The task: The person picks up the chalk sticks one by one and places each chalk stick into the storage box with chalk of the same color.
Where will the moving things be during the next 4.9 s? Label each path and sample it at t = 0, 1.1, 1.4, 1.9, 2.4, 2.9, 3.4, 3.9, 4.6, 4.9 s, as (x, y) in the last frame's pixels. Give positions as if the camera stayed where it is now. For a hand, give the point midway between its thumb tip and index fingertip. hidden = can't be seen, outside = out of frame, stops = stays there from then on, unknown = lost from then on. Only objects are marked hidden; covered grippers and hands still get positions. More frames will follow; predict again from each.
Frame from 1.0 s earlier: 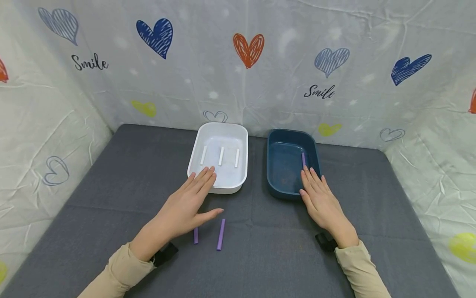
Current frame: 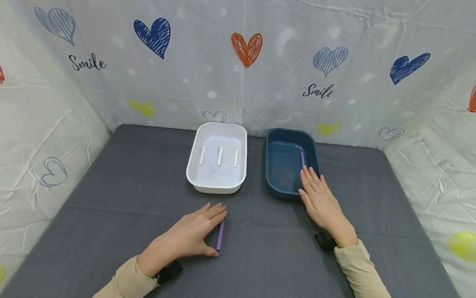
purple chalk stick: (220, 235) (221, 236) (223, 236) (230, 233) (239, 227) (247, 220) (255, 213) (263, 203) (274, 181) (278, 173)
left hand: (209, 229) (209, 231) (211, 231) (217, 228) (227, 222) (235, 216) (242, 209) (250, 200) (261, 179) (265, 172)

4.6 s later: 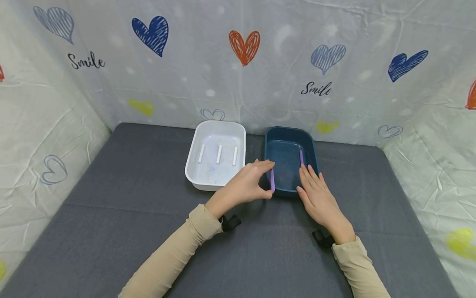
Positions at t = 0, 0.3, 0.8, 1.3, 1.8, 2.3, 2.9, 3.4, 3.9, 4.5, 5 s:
purple chalk stick: (272, 179) (276, 171) (282, 162) (285, 156) (287, 152) (287, 152) hidden hidden hidden (284, 160) (284, 160)
left hand: (259, 177) (264, 170) (270, 161) (272, 155) (272, 150) (271, 152) (273, 156) (273, 159) (274, 160) (277, 154) (274, 151)

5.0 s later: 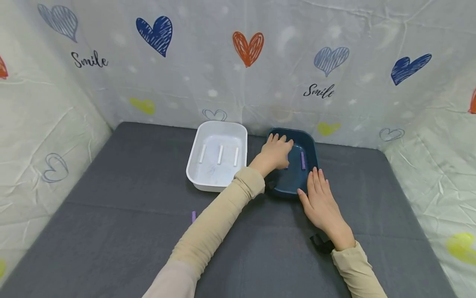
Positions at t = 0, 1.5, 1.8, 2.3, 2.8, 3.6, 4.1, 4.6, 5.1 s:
purple chalk stick: (194, 218) (194, 218) (194, 218) (194, 218) (194, 218) (194, 218) (191, 232) stops
left hand: (276, 152) (245, 171) (230, 179) (201, 196) (187, 213) (184, 223) (185, 224) (185, 223) (187, 221)

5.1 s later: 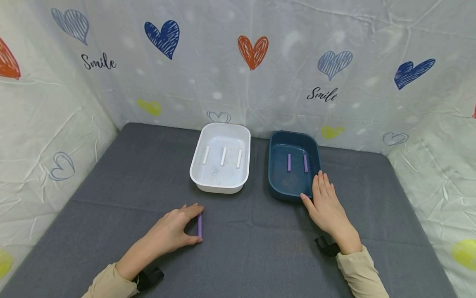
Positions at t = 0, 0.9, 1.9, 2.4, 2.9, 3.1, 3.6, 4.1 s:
purple chalk stick: (200, 225) (210, 220) (225, 214) (232, 209) (239, 208) (243, 207) (248, 204) (254, 195)
left hand: (190, 221) (200, 217) (214, 210) (222, 207) (229, 205) (231, 204) (237, 201) (243, 193)

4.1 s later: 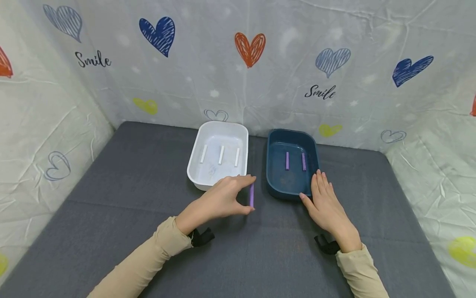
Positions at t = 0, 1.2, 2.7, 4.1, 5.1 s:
purple chalk stick: (251, 195) (264, 177) (275, 160) hidden hidden
left hand: (240, 192) (254, 175) (264, 160) stops

